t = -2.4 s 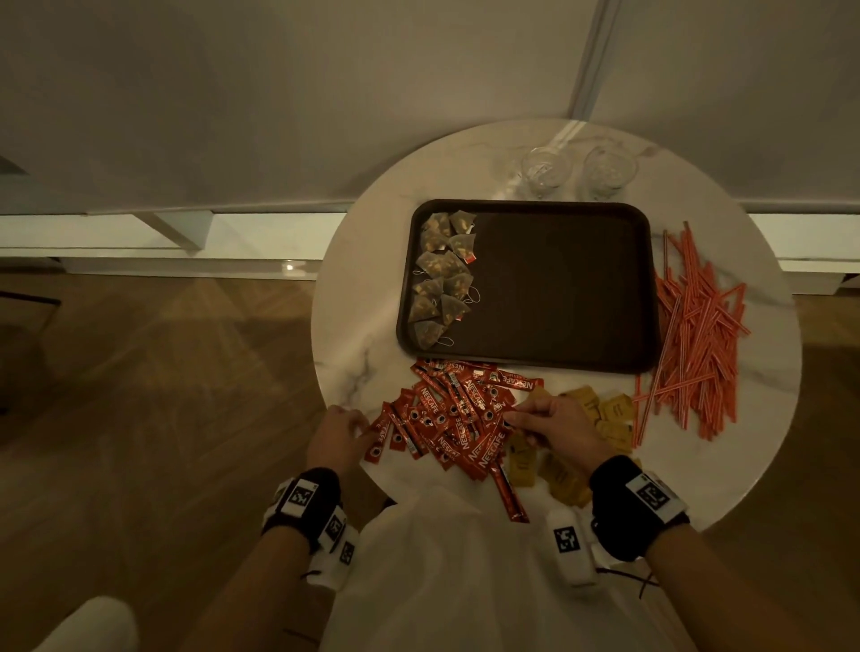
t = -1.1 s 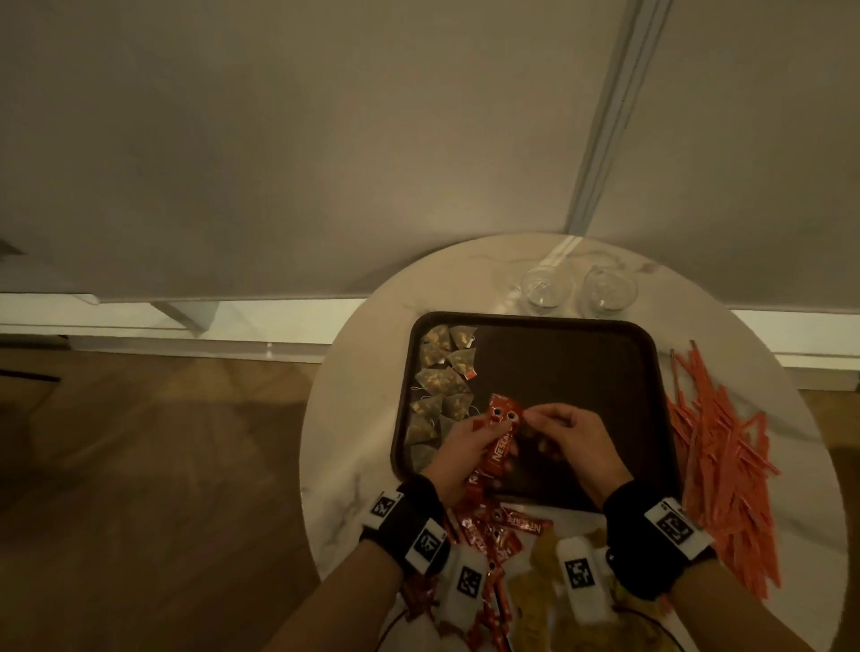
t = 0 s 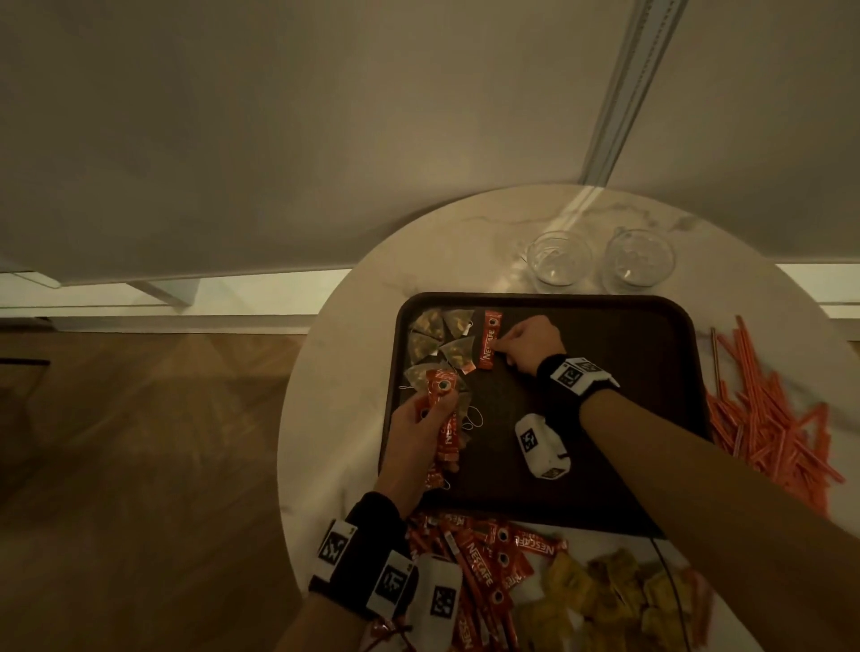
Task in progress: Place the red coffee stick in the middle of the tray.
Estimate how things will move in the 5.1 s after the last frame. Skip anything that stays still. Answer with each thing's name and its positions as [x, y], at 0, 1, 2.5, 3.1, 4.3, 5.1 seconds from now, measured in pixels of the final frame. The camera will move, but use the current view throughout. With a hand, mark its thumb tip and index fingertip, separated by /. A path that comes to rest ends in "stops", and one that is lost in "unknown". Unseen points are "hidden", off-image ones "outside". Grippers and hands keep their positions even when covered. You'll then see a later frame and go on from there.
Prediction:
red coffee stick: hidden hidden [529, 415] [504, 338] [498, 334] [498, 334]
red coffee stick: hidden hidden [471, 456] [480, 467] [472, 464] [516, 597]
left hand: [453, 391]/[458, 390] [463, 440]/[460, 422] [488, 462]/[484, 446] [494, 485]/[484, 461] [487, 479]/[477, 456] [543, 586]/[539, 554]
right hand: [490, 341]/[499, 351] [500, 350]/[500, 367] [532, 423]/[536, 414] [511, 341]/[515, 342] [513, 350]/[514, 357] [548, 516]/[540, 525]

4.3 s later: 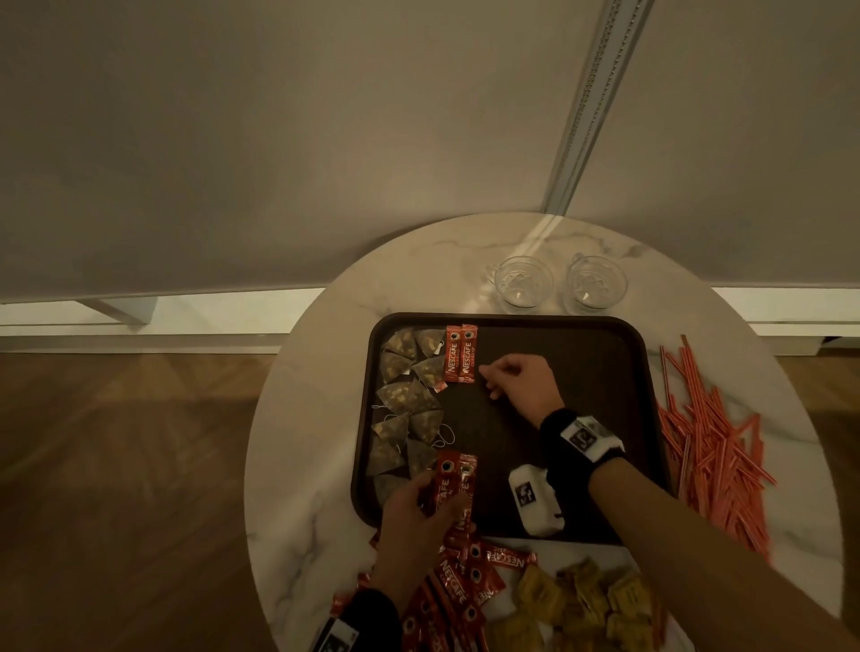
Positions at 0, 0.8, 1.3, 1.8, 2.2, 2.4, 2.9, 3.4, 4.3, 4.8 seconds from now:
red coffee stick: [445, 481] [485, 578] [484, 563] [523, 484] [504, 386] [495, 365] [485, 354] stops
red coffee stick: hidden [513, 572] [510, 569] [460, 514] [467, 475] [466, 458] [468, 464] [468, 478] [484, 508] [496, 530]
left hand: [460, 495]/[449, 474] [514, 598]/[511, 567] [514, 588]/[510, 562] [460, 509]/[473, 501] [463, 465]/[470, 457] [465, 446]/[471, 441] [468, 453]/[474, 446] [468, 467]/[474, 462] [482, 503]/[490, 505] [500, 557]/[507, 555]
right hand: [482, 368]/[484, 375] [518, 529]/[511, 538] [522, 577]/[510, 579] [530, 485]/[529, 495] [510, 385]/[513, 394] [500, 365]/[504, 374] [489, 353]/[495, 363] [485, 352]/[495, 362] [483, 484]/[482, 500] [490, 480]/[491, 495]

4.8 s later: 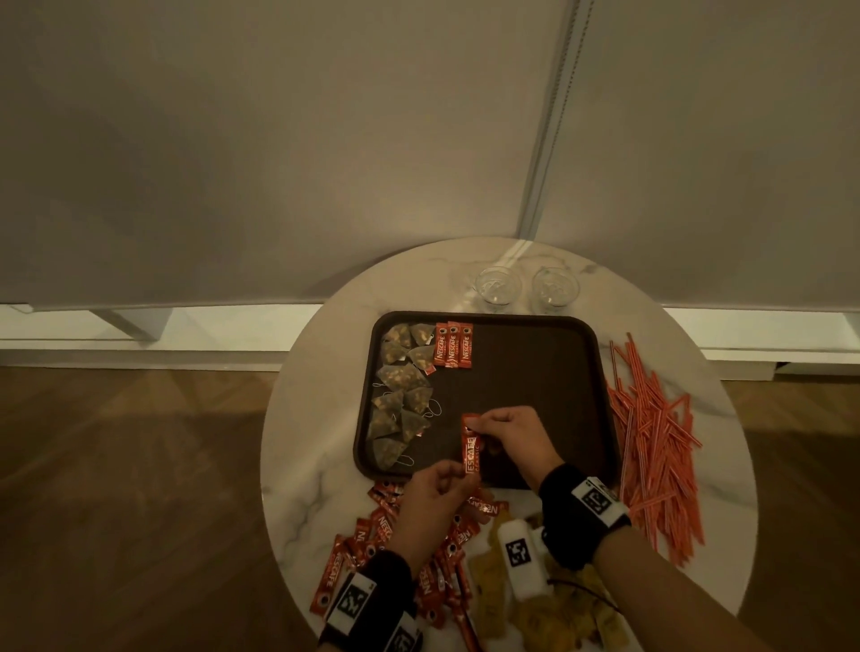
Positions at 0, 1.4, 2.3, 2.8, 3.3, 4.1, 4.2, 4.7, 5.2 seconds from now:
red coffee stick: [470, 449] [499, 381] [478, 346] stops
red coffee stick: hidden [458, 467] [468, 430] [468, 432] [463, 449] [462, 492] [462, 494] [472, 490] [519, 430]
left hand: [474, 474]/[480, 477] [462, 443]/[460, 426] [468, 412]/[467, 402] [460, 409]/[468, 406] [449, 432]/[464, 431] [453, 478]/[454, 476] [452, 479]/[455, 476] [465, 465]/[466, 464] [483, 442]/[483, 403]
right hand: [467, 420]/[468, 433] [500, 384]/[504, 391] [480, 347]/[486, 353] [491, 356]/[491, 360] [468, 459]/[455, 475] [469, 510]/[462, 516] [468, 515]/[461, 518] [482, 511]/[478, 509] [523, 441]/[522, 444]

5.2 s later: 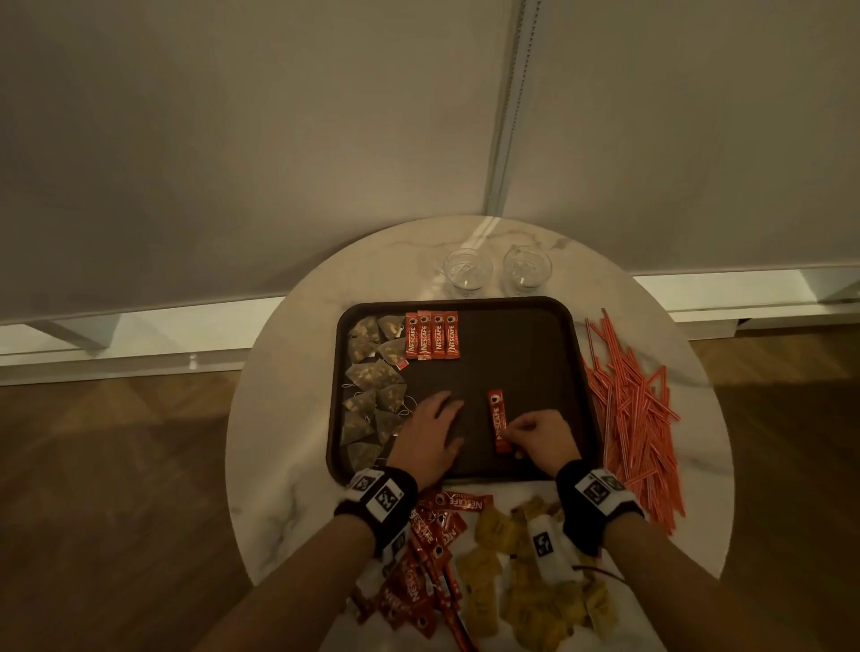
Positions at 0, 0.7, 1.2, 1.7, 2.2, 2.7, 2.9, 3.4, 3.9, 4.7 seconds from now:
red coffee stick: [499, 421] [469, 337] stops
left hand: [462, 437]/[460, 395] [471, 442]/[464, 399] [471, 442]/[464, 399] [470, 444]/[462, 401] [431, 423]/[436, 403] [306, 589]/[299, 571] [317, 602]/[306, 588] [289, 599]/[287, 597] [407, 613]/[380, 627] [342, 578]/[328, 561]
right hand: [504, 432]/[503, 435] [472, 345]/[476, 344] [466, 336]/[473, 339] [469, 337]/[477, 344] [484, 526]/[477, 482] [476, 565]/[465, 548] [478, 596]/[470, 581] [430, 594]/[428, 581] [406, 626]/[407, 625] [457, 623]/[455, 610]

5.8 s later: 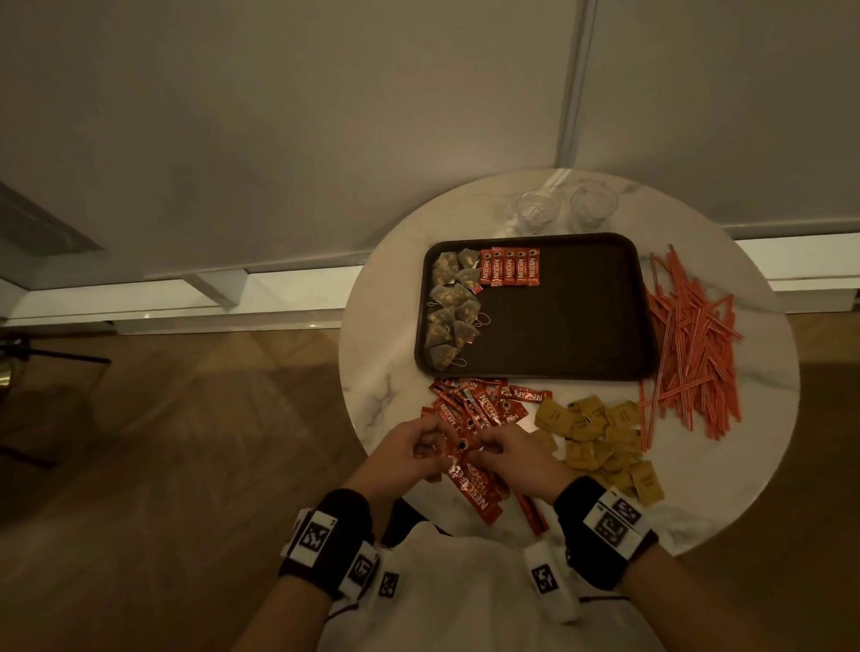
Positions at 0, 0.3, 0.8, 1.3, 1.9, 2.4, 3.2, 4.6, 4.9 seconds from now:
bunch of red coffee sticks: [473, 484] [480, 466] [505, 462] [520, 445] [509, 416] [491, 415] [497, 412] [509, 397] [516, 366]
left hand: [453, 460]/[457, 445] [466, 432]/[462, 415] [421, 440]/[408, 437] [410, 440]/[405, 427] [408, 419]/[409, 414] [479, 406]/[476, 403] [444, 399]/[441, 398] [435, 369]/[442, 382] [481, 364]/[504, 375]
right hand: [466, 453]/[466, 464] [471, 438]/[478, 461] [497, 445]/[491, 447] [508, 430]/[504, 438] [496, 410]/[493, 417] [471, 407]/[466, 411] [476, 414]/[481, 416] [495, 379]/[491, 399] [505, 346]/[493, 360]

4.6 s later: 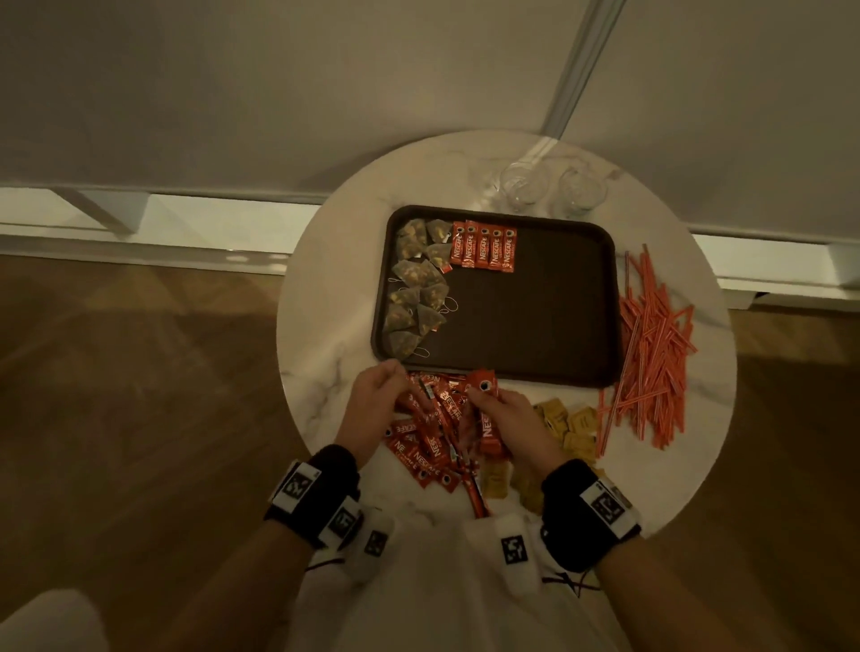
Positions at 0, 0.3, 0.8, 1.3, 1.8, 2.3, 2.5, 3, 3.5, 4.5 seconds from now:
red coffee stick: hidden hidden hidden [478, 362] [461, 316] [465, 302] [463, 274] [459, 264] stops
bunch of red coffee sticks: [485, 414] [497, 381] [501, 369] [459, 369] [446, 311] [458, 258] [458, 238] [464, 223] [463, 223] [412, 260]
left hand: [403, 374]/[410, 391] [455, 370]/[478, 384] [490, 359]/[505, 368] [476, 365]/[485, 375] [462, 311]/[464, 311] [470, 269]/[465, 263] [470, 250]/[465, 242] [468, 235]/[465, 226] [465, 231]/[460, 225] [426, 267]/[421, 273]
right hand: [472, 392]/[466, 414] [488, 357]/[471, 370] [498, 341]/[474, 349] [464, 338]/[445, 353] [470, 319]/[466, 324] [470, 298]/[469, 296] [463, 290]/[463, 285] [455, 279]/[460, 287] [456, 279]/[461, 286] [463, 275]/[464, 267]

